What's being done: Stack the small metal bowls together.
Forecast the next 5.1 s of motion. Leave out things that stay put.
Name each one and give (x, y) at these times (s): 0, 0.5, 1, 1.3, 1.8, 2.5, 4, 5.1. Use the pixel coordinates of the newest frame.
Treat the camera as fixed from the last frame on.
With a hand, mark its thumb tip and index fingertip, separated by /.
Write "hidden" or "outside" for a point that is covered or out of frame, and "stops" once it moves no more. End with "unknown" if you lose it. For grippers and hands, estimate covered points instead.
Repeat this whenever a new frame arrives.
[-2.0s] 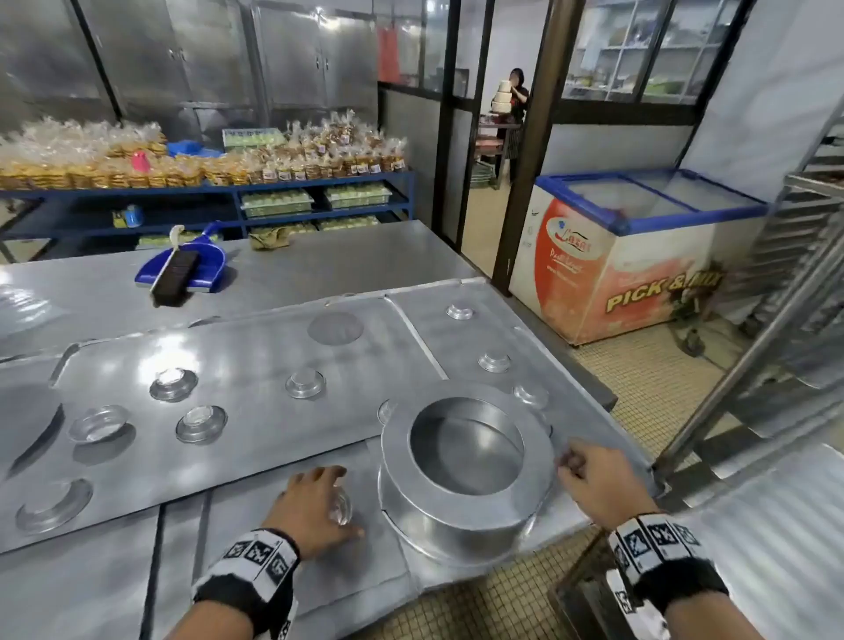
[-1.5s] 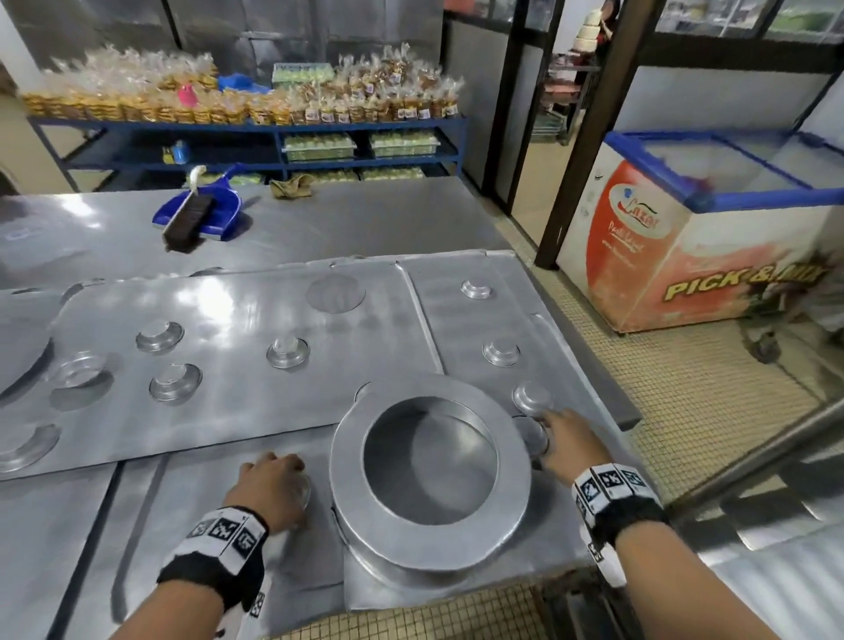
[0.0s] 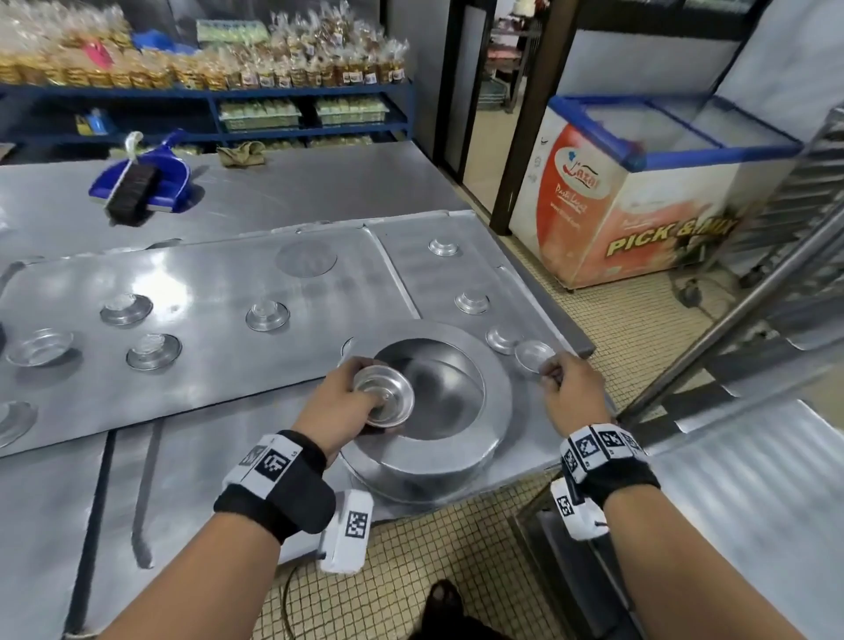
small metal bowl: (382, 395) (455, 382) (502, 351) (505, 340) hidden hidden hidden hidden
small metal bowl: (533, 355) (536, 355) (529, 353) (535, 320) (506, 326) (453, 345) hidden hidden
small metal bowl: (502, 339) (502, 339) (502, 339) (502, 339) (501, 337) (499, 335) (420, 292) (398, 321)
left hand: (382, 398)/(388, 373) (460, 382)/(461, 364) (506, 351)/(502, 339) (512, 336)/(505, 328) (513, 318)/(502, 317) (446, 355)/(452, 333) (421, 266)/(428, 288) (422, 304)/(409, 295)
right hand: (551, 381)/(544, 375) (535, 387)/(547, 362) (529, 369)/(535, 341) (523, 340)/(537, 298) (504, 360)/(491, 299) (504, 349)/(497, 313) (438, 297)/(450, 259) (468, 315)/(469, 286)

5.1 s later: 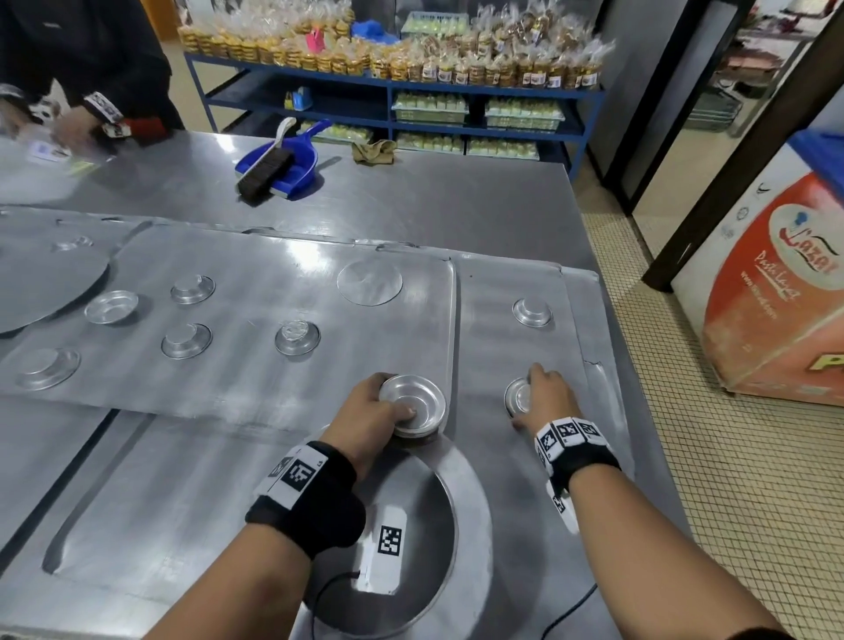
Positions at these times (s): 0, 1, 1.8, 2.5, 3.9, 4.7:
small metal bowl: (520, 396) (443, 377) (444, 346) (429, 370) hidden hidden
small metal bowl: (531, 311) (531, 311) (526, 308) (509, 311) (282, 471) (162, 365)
left hand: (419, 414)/(415, 389) (441, 386)/(451, 369) (443, 348)/(443, 340) (431, 374)/(431, 359) (288, 474)/(308, 440) (162, 374)/(181, 355)
right hand: (513, 422)/(530, 383) (454, 414)/(468, 369) (518, 323)/(540, 307) (495, 327)/(519, 291) (249, 544)/(309, 441) (266, 390)/(292, 384)

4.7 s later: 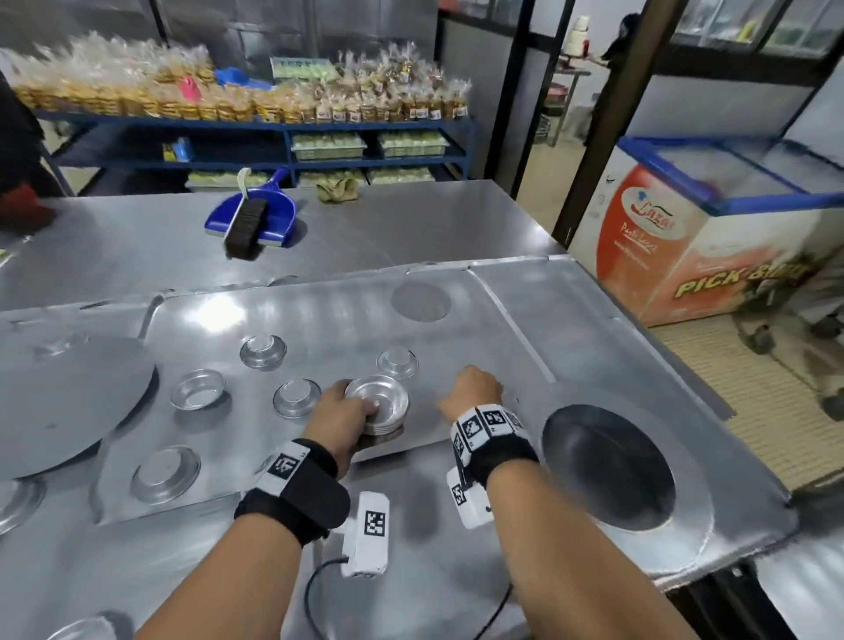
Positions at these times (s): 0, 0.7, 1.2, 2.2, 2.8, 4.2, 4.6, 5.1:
small metal bowl: (377, 401) (355, 410) (359, 419) hidden hidden hidden hidden hidden
small metal bowl: hidden hidden (415, 369) (347, 419) (334, 419) hidden hidden hidden
small metal bowl: (397, 363) (397, 363) (397, 363) (397, 363) (388, 363) (298, 416) (265, 443) (248, 460)
left hand: (374, 411)/(378, 390) (355, 421)/(360, 405) (360, 427)/(365, 412) (345, 426)/(345, 410) (333, 424)/(333, 409) (298, 422)/(309, 418) (263, 455)/(266, 435) (246, 473)/(244, 451)
right hand: (446, 401)/(458, 391) (481, 400)/(484, 395) (402, 380)/(421, 347) (390, 422)/(377, 389) (389, 358)/(410, 336) (297, 442)/(313, 401) (305, 425)/(292, 404) (280, 408)/(303, 386)

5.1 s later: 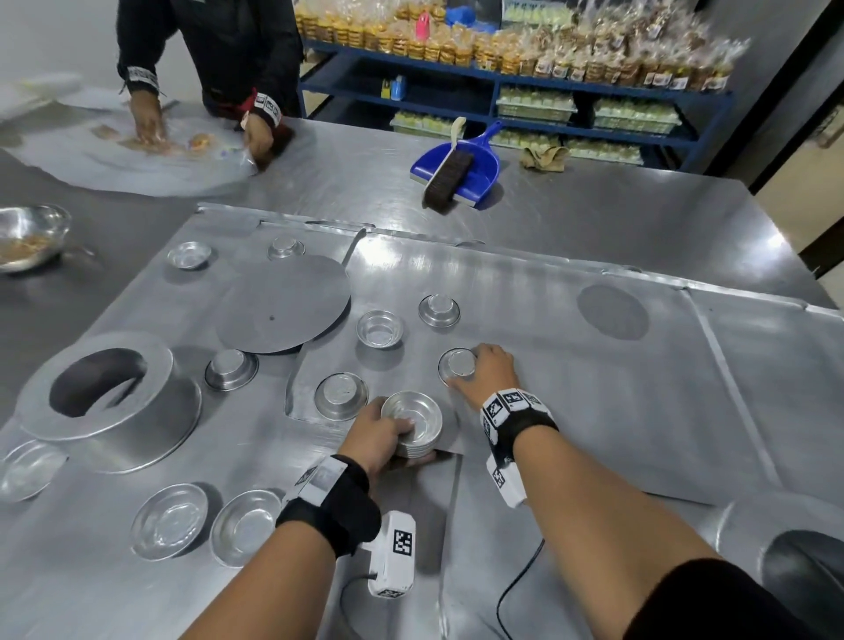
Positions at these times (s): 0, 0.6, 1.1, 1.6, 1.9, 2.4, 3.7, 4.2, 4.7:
small metal bowl: (411, 417) (452, 418) hidden hidden hidden hidden hidden hidden hidden
small metal bowl: (458, 366) (483, 373) (469, 406) (386, 414) (322, 428) (286, 431) hidden hidden hidden
small metal bowl: (340, 395) (340, 395) (340, 395) (340, 395) (340, 395) (342, 389) (464, 444) (503, 481) (522, 522)
left hand: (412, 431)/(412, 408) (447, 376)/(463, 397) (466, 420)/(470, 401) (379, 429)/(387, 408) (314, 442)/(326, 417) (277, 442)/(291, 422) (463, 477)/(480, 454) (507, 513)/(519, 484) (514, 544)/(514, 545)
right hand: (446, 376)/(470, 361) (462, 395)/(495, 351) (470, 439)/(487, 386) (422, 444)/(413, 385) (361, 424)/(353, 381) (330, 404)/(348, 374) (478, 501)/(493, 433) (534, 506)/(526, 496) (551, 544)/(546, 531)

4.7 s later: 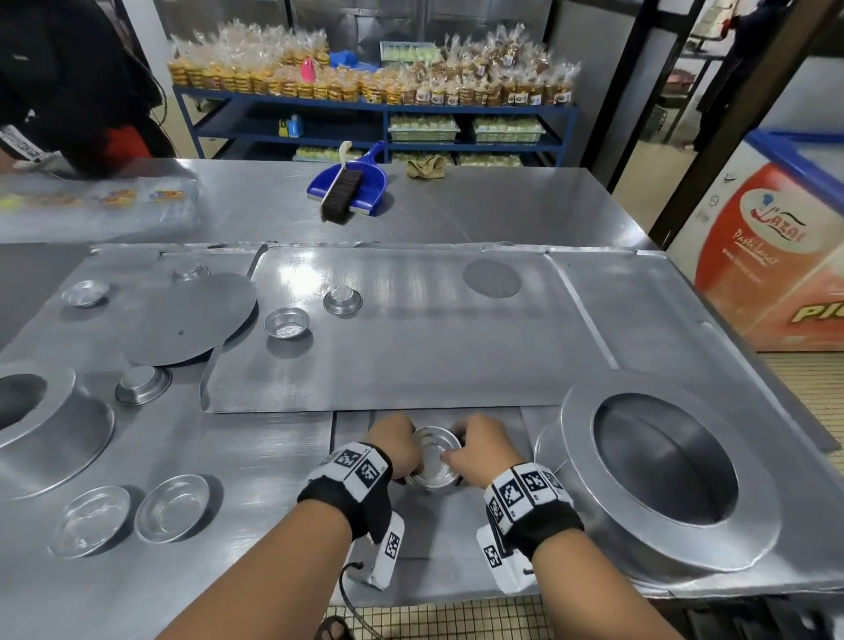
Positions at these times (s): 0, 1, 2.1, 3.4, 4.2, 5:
small metal bowl: (434, 457) (435, 478) stops
small metal bowl: (286, 322) (286, 322) (273, 304) hidden hidden hidden
small metal bowl: (342, 301) (342, 301) (336, 300) (327, 418) (98, 491) (53, 519)
shallow metal bowl: (173, 508) (173, 508) (173, 508) (173, 508) (165, 512) (90, 481)
left hand: (414, 459)/(417, 463) (381, 391)/(375, 382) (311, 331)/(282, 307) (323, 434)/(328, 410) (83, 511)/(92, 474) (32, 459)/(82, 473)
right hand: (447, 454)/(444, 447) (412, 391)/(419, 387) (331, 305)/(352, 293) (321, 458)/(340, 394) (151, 549)/(193, 454) (46, 532)/(108, 442)

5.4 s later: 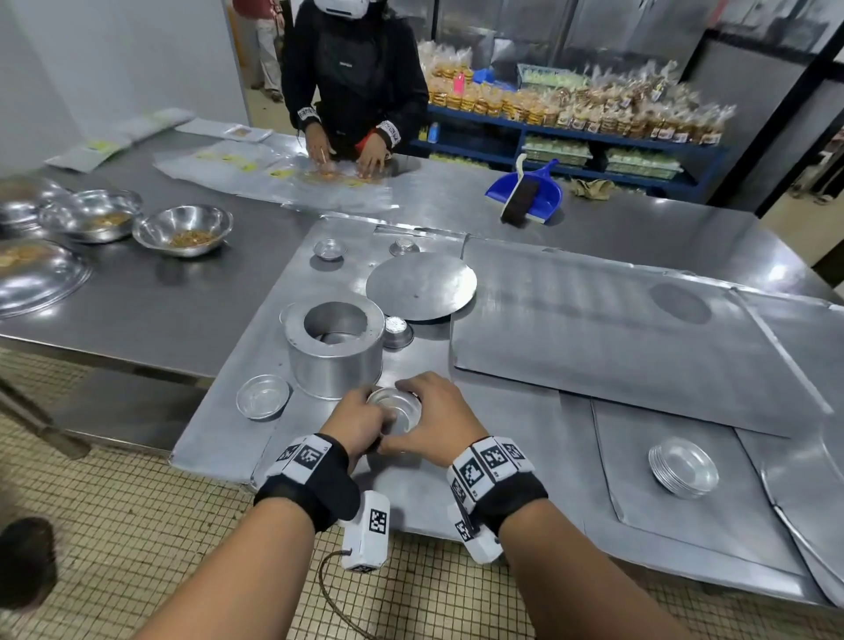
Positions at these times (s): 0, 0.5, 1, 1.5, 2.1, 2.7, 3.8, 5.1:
shallow metal bowl: (394, 410) (347, 421) (330, 433) hidden hidden hidden hidden hidden
shallow metal bowl: hidden (388, 427) (383, 414) (340, 427) (247, 441) (169, 438) hidden hidden
shallow metal bowl: (262, 396) (262, 396) (262, 396) (262, 396) (262, 396) (252, 400) (202, 391) (153, 366)
left hand: (392, 420)/(397, 402) (345, 428)/(349, 409) (337, 429)/(331, 419) (341, 415)/(336, 417) (246, 444)/(249, 426) (176, 449)/(181, 427) (202, 404)/(202, 383) (141, 367)/(147, 353)
right hand: (380, 445)/(395, 397) (372, 469)/(393, 393) (372, 447)/(387, 385) (327, 471)/(334, 393) (285, 449)/(289, 391) (249, 423)/(260, 379) (197, 412)/(203, 371) (288, 319)/(304, 315)

